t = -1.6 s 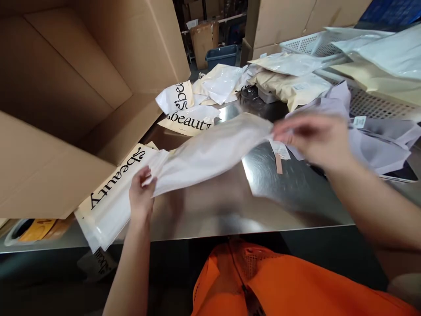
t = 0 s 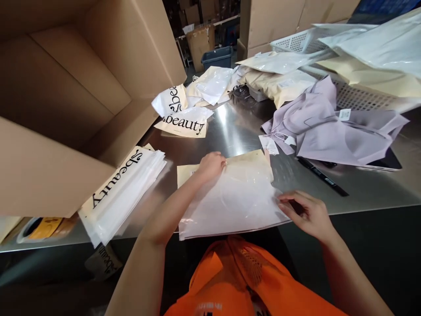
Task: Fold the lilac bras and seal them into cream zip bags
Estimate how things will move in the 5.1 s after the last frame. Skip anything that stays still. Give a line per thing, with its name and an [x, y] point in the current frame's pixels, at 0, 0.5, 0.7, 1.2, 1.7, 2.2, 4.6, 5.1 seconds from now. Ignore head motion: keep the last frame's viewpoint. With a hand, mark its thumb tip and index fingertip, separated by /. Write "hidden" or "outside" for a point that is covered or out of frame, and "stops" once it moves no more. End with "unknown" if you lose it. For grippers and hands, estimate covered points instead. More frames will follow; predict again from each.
cream zip bag: [227, 195] [230, 191] [229, 191] [223, 188] [229, 193] [229, 192] [250, 187] [213, 175]
left hand: [222, 162]/[224, 165] [92, 248]/[95, 253] unknown
right hand: [281, 205]/[280, 201] [280, 205]/[279, 201] [277, 199]/[277, 195] [225, 198]/[221, 189] [294, 211]/[302, 215] [293, 207]/[303, 211] unknown

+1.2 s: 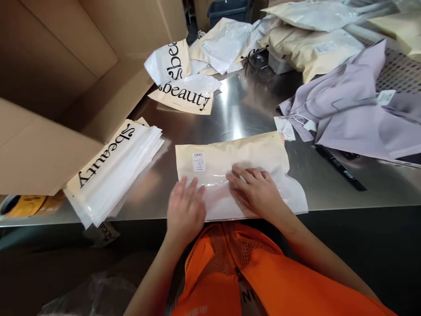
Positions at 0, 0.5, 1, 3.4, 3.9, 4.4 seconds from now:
cream zip bag: [237, 177] [238, 181] [242, 181] [281, 182] [227, 161] [220, 176]
lilac bra: hidden hidden hidden hidden [363, 228] [346, 162]
left hand: [197, 202]/[200, 189] [254, 249]/[245, 259] [234, 217]/[239, 205] [233, 121]/[229, 127] [210, 118]/[205, 117] unknown
right hand: [233, 186]/[228, 176] [310, 205]/[316, 208] [311, 200]/[318, 204] unknown

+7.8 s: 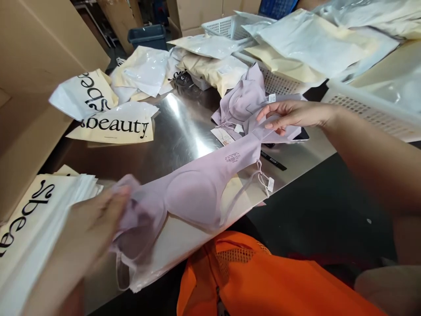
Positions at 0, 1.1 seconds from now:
lilac bra: [187, 195] [166, 212]
left hand: [125, 190]/[118, 203] [176, 222]/[176, 204]
right hand: [266, 126]/[255, 121] [194, 213]/[191, 195]

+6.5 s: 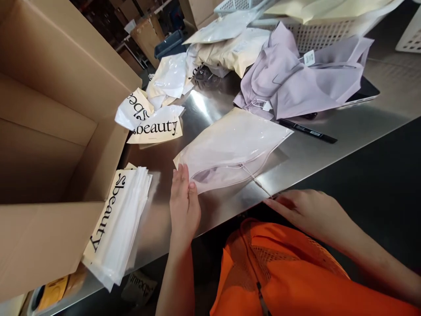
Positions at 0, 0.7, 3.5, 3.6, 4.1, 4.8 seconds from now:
cream zip bag: [234, 147] [232, 152] [219, 29] stops
cream zip bag: [157, 126] [157, 126] [157, 126] [157, 126] [153, 138] [193, 168]
left hand: [190, 182]/[185, 164] [214, 209]/[204, 190] unknown
right hand: [263, 198]/[278, 209] [234, 164]/[235, 165] [234, 35]/[233, 37] [202, 94]/[197, 89] [169, 129]/[172, 128] [234, 169]/[244, 171]

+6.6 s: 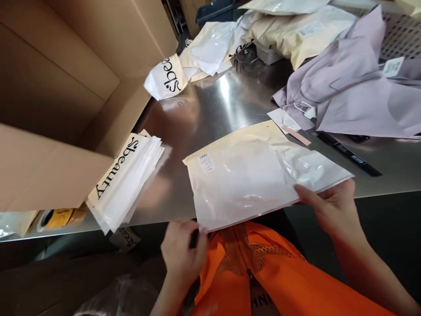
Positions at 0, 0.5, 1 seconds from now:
left hand: [200, 227]/[199, 228] [249, 213]/[245, 211] [242, 202]/[241, 210]
right hand: [295, 185]/[319, 169] [282, 201]/[297, 185] [286, 192]/[305, 174]

